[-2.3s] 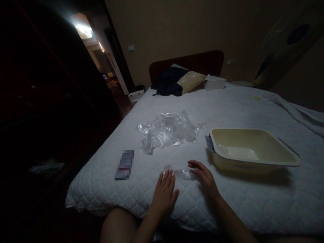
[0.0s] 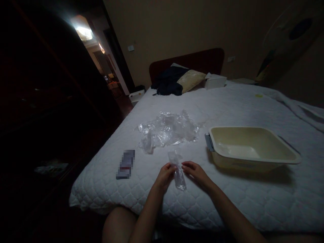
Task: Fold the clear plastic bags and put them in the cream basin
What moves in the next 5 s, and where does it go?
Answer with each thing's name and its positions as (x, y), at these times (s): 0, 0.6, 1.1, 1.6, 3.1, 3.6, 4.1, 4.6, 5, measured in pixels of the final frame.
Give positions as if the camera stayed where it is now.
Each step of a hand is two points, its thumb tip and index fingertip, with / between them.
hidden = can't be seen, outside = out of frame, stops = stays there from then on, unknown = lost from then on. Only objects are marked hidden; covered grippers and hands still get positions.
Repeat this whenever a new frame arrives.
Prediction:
clear plastic bag: (178, 172) (180, 173) (180, 173) (181, 175) (183, 175) (184, 173) (182, 170) (184, 171) (217, 154)
left hand: (177, 167)/(178, 165) (179, 169)/(179, 167) (179, 170)/(177, 168) (178, 170)/(178, 168) (178, 171)/(175, 164) (169, 165)/(171, 161) (179, 170)/(176, 165) (182, 169)/(179, 164) (200, 152)/(201, 156)
right hand: (183, 166)/(182, 164) (182, 168)/(183, 168) (183, 168)/(184, 167) (184, 169)/(183, 167) (185, 167)/(184, 167) (187, 162)/(187, 161) (186, 161)/(186, 158) (187, 162)/(187, 161) (225, 149)/(223, 147)

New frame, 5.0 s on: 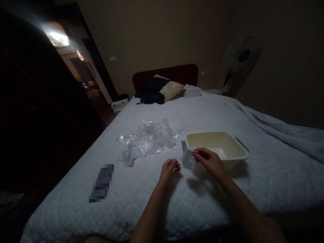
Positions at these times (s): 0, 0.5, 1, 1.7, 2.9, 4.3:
clear plastic bag: (188, 159) (205, 144) (199, 157) (197, 156) hidden (197, 155)
left hand: (176, 159)/(178, 163) (191, 157)/(190, 160) (191, 162)/(191, 161) (190, 161)/(191, 162) (190, 159)/(191, 163) (140, 169)/(143, 170)
right hand: (194, 154)/(194, 152) (207, 138)/(206, 137) (196, 148)/(196, 147) (196, 145)/(197, 145) unknown

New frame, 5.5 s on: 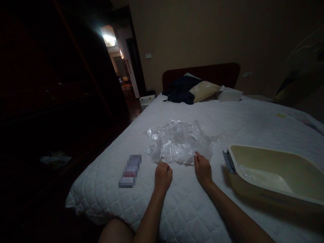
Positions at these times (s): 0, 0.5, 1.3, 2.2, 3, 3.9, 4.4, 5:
clear plastic bag: (190, 150) (190, 145) (185, 170) (183, 185) (189, 191) (188, 212) (188, 210) (195, 210)
left hand: (168, 168)/(170, 170) (168, 168)/(170, 170) (175, 169)/(177, 174) (169, 168)/(169, 169) unknown
right hand: (195, 158)/(194, 154) (194, 132)/(192, 130) (190, 161)/(191, 171) (198, 179)/(200, 189) (209, 182)/(207, 180) (196, 179)/(194, 181) (205, 177)/(205, 176) (205, 170)/(205, 168)

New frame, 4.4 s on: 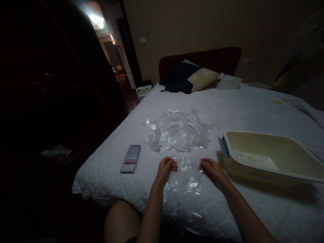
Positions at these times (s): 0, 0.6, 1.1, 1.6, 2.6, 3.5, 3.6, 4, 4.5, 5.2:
right hand: (201, 161)/(201, 160) (201, 155)/(201, 154) (199, 155)/(200, 155) (200, 158)/(200, 159) (200, 157)/(200, 156) (198, 160)/(198, 160) (198, 160)/(198, 160) (200, 162)/(199, 162) (202, 165)/(198, 165) (183, 178)/(179, 163)

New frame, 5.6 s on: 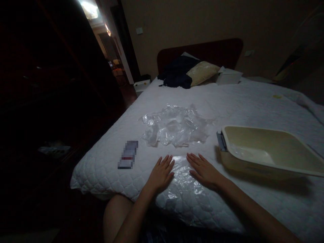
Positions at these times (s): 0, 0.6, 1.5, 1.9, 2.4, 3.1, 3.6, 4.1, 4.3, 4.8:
left hand: (174, 174)/(176, 161) (172, 174)/(174, 161) (166, 160)/(165, 156) (169, 163)/(167, 157) (168, 164)/(167, 160) (170, 166)/(169, 163) (169, 164)/(168, 162) (165, 163)/(168, 161) (165, 164)/(168, 162) (169, 166)/(170, 168)
right hand: (190, 173)/(186, 158) (194, 175)/(190, 158) (194, 157)/(192, 153) (194, 156)/(194, 157) (197, 163)/(194, 155) (196, 166)/(194, 160) (195, 162)/(196, 162) (198, 162)/(196, 162) (198, 163)/(196, 164) (200, 165)/(195, 167)

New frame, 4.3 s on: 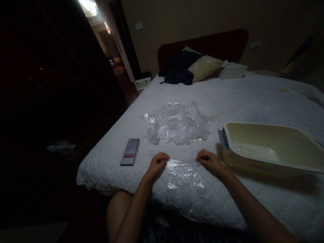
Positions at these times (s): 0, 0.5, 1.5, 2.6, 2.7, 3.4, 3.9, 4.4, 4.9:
clear plastic bag: (185, 184) (186, 185) (186, 182) (187, 180) (187, 179) (185, 180) (187, 175) stops
left hand: (166, 161)/(170, 160) (170, 163)/(171, 166) (171, 173)/(175, 168) (170, 172)/(175, 167) (169, 172)/(174, 167) (167, 163)/(168, 160) (172, 157)/(171, 151) (172, 157)/(170, 157) (172, 160)/(171, 155)
right hand: (200, 160)/(197, 161) (202, 163)/(197, 164) (200, 158)/(197, 157) (202, 155)/(198, 154) (201, 154)/(199, 151) (199, 160)/(199, 158) (199, 152)/(198, 153) (199, 150)/(197, 148) (198, 157)/(197, 154)

